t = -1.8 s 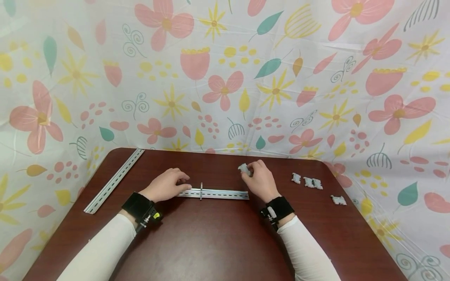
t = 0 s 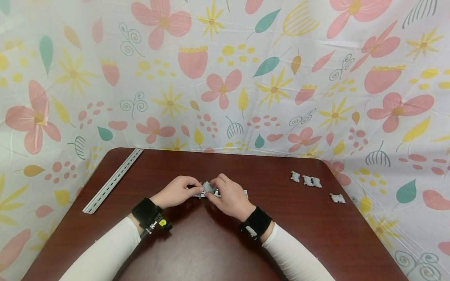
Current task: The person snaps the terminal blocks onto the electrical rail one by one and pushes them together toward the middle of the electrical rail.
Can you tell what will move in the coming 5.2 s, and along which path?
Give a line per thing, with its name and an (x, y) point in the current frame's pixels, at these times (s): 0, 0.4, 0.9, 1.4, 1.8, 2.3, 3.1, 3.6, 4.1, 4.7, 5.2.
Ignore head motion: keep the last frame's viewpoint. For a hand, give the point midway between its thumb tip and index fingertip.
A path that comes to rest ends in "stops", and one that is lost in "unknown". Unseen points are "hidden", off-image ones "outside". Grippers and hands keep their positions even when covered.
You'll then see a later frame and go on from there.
gray terminal block: (208, 187) (205, 188) (205, 194) (206, 202) (207, 202) (210, 200) (212, 191) (210, 188) (206, 186) stops
left hand: (209, 191) (207, 190) (207, 193) (208, 198) (208, 197) (201, 188) (196, 191) stops
right hand: (215, 191) (214, 191) (214, 198) (216, 203) (216, 203) (218, 199) (223, 191) (221, 186) (216, 184) stops

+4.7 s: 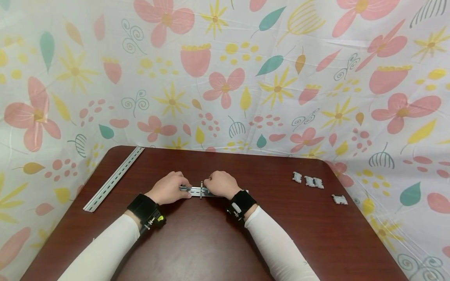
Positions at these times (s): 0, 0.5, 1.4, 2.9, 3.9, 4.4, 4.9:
right hand: (216, 185) (216, 187) (215, 191) (215, 194) (218, 185) (243, 170) (270, 165)

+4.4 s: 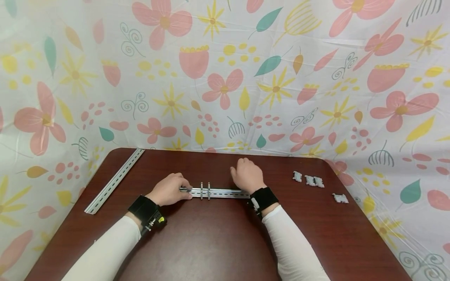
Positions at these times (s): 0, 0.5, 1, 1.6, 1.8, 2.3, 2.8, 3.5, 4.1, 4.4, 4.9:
gray terminal block: (297, 176) (297, 176) hidden hidden hidden hidden hidden (289, 175) (277, 170) (265, 165) (249, 162)
right hand: (243, 170) (270, 165) (290, 166) (303, 169) (303, 170) (301, 174) (300, 174) (299, 178) (284, 168) (272, 165) (256, 162)

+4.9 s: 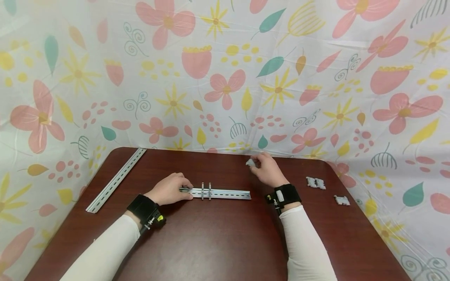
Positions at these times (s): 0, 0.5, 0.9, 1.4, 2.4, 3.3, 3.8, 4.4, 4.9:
gray terminal block: (251, 163) (233, 166) (218, 173) (209, 181) (204, 183) (207, 187) (208, 188) (221, 179) (220, 186)
left hand: (200, 194) (201, 185) (207, 183) (209, 185) (207, 187) (210, 189) (210, 189) (202, 187) (200, 192)
right hand: (258, 163) (239, 166) (224, 173) (214, 181) (216, 181) (217, 193) (218, 192) (232, 182) (230, 184)

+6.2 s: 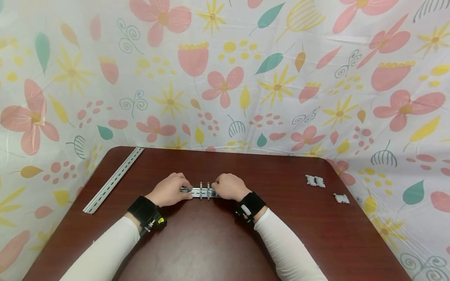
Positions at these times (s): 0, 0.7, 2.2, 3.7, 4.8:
right hand: (224, 188) (223, 193) (223, 195) (228, 188) (268, 166)

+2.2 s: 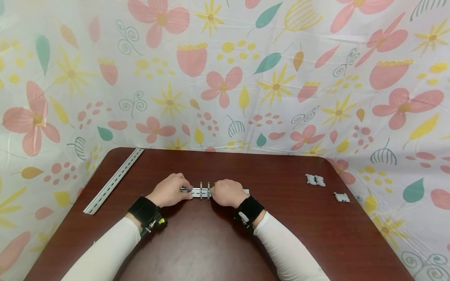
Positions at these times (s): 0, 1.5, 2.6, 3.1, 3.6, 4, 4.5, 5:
right hand: (223, 195) (228, 188) (267, 165) (275, 165) (277, 165) (274, 167) (261, 171) (237, 183)

